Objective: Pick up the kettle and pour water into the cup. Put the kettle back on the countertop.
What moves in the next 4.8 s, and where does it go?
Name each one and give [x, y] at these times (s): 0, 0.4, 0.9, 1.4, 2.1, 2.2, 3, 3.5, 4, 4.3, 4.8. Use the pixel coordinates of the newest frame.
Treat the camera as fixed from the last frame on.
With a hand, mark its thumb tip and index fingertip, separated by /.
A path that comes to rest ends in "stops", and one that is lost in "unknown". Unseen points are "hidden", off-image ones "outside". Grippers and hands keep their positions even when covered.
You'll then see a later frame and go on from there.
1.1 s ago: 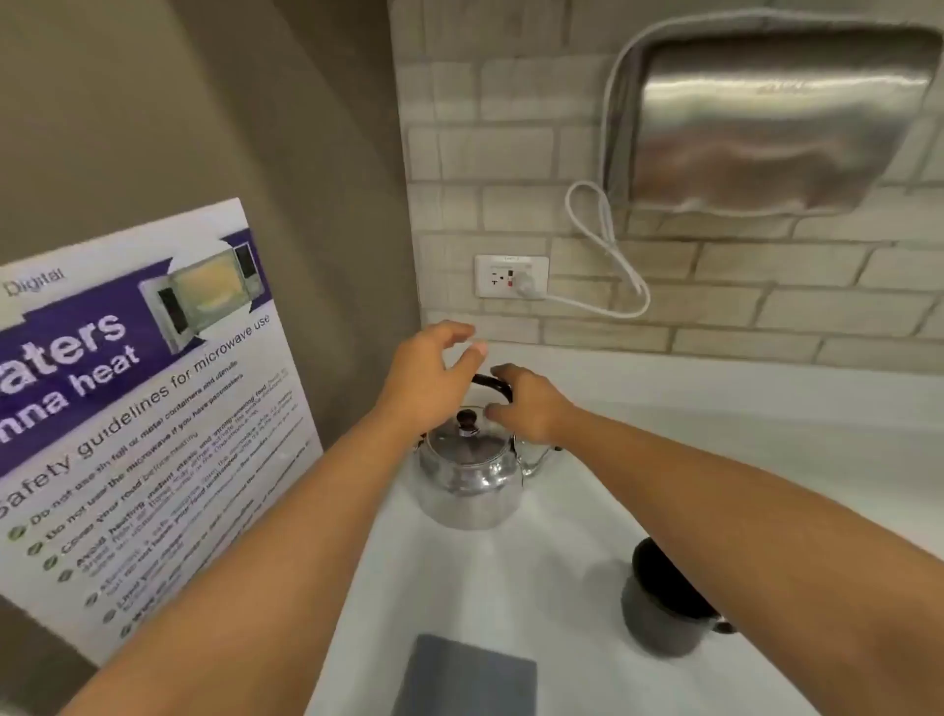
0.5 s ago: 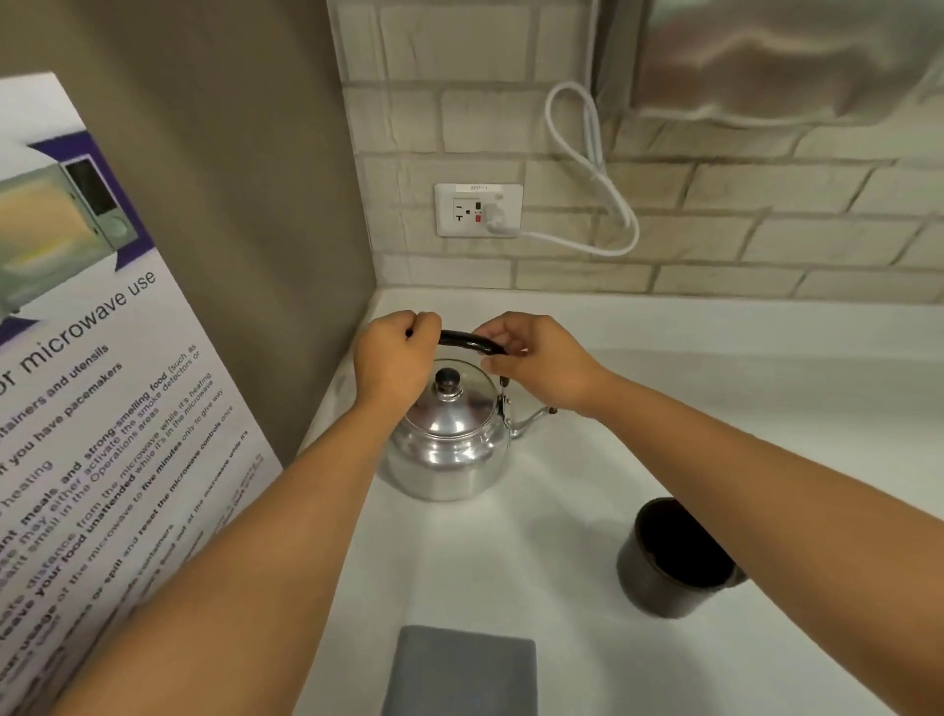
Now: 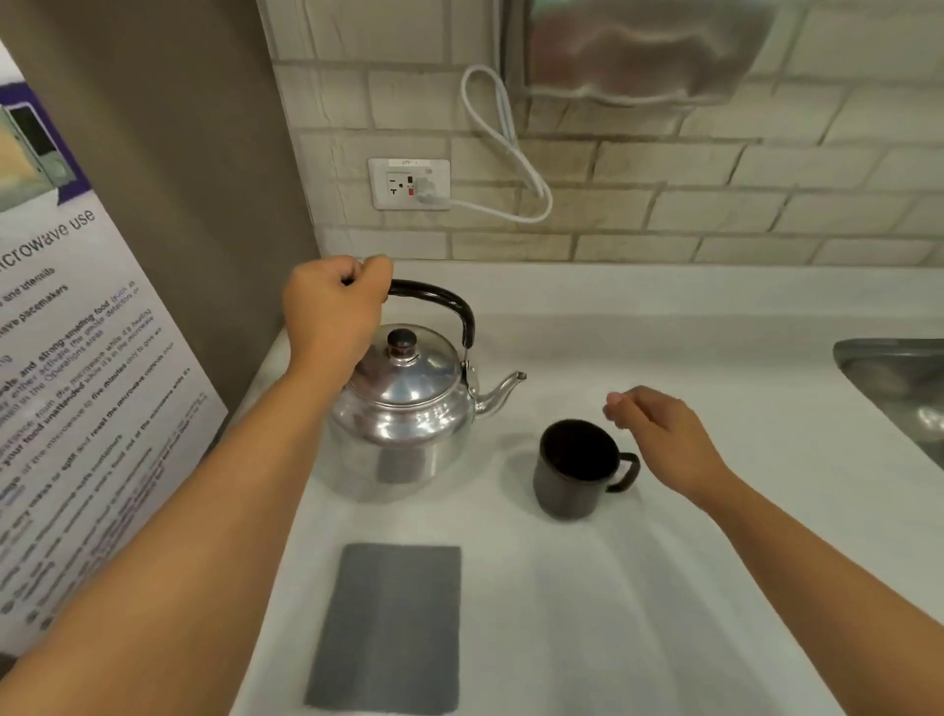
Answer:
silver kettle with black handle: [404, 403] [439, 453] [450, 430] [457, 417] [449, 403] [449, 401] [447, 427] [444, 426] [384, 389] [372, 364] [380, 370]
left hand: [374, 267]/[367, 304] [417, 307]/[399, 343] [472, 274]/[446, 311] [505, 263]/[483, 300] [508, 253]/[486, 287] [507, 249]/[485, 283] [473, 273]/[446, 307] [429, 269]/[408, 313] [350, 256]/[347, 287] [348, 264]/[342, 294] [357, 281]/[352, 309]
right hand: [613, 393]/[606, 418] [619, 433]/[618, 472] [620, 430]/[621, 469] [620, 431]/[622, 471] [620, 430]/[621, 471] [619, 430]/[620, 472] [621, 431]/[623, 473] [620, 428]/[615, 459] [414, 276]/[419, 275] [397, 286]/[403, 282] [403, 293]/[406, 296]

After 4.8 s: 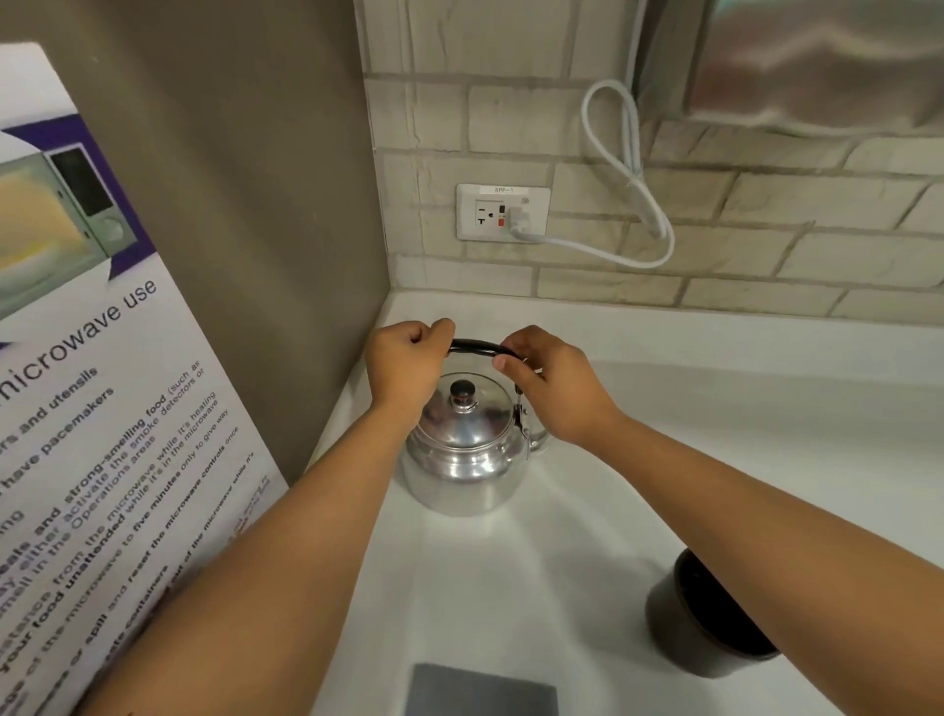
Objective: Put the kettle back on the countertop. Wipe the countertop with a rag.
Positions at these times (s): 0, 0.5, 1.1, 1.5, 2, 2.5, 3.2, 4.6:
gray rag: [481, 694] [481, 694] [481, 694] [481, 694] outside [535, 572] outside outside
left hand: [442, 331]/[432, 361] [442, 302]/[426, 345] [448, 336]/[428, 365] [445, 299]/[435, 314] outside/[509, 710] [613, 600]/[593, 538] outside outside/[599, 628]
right hand: [499, 354]/[500, 355] [501, 339]/[496, 335] [503, 356]/[493, 367] [516, 362]/[510, 354] [870, 668]/[859, 609] outside outside outside

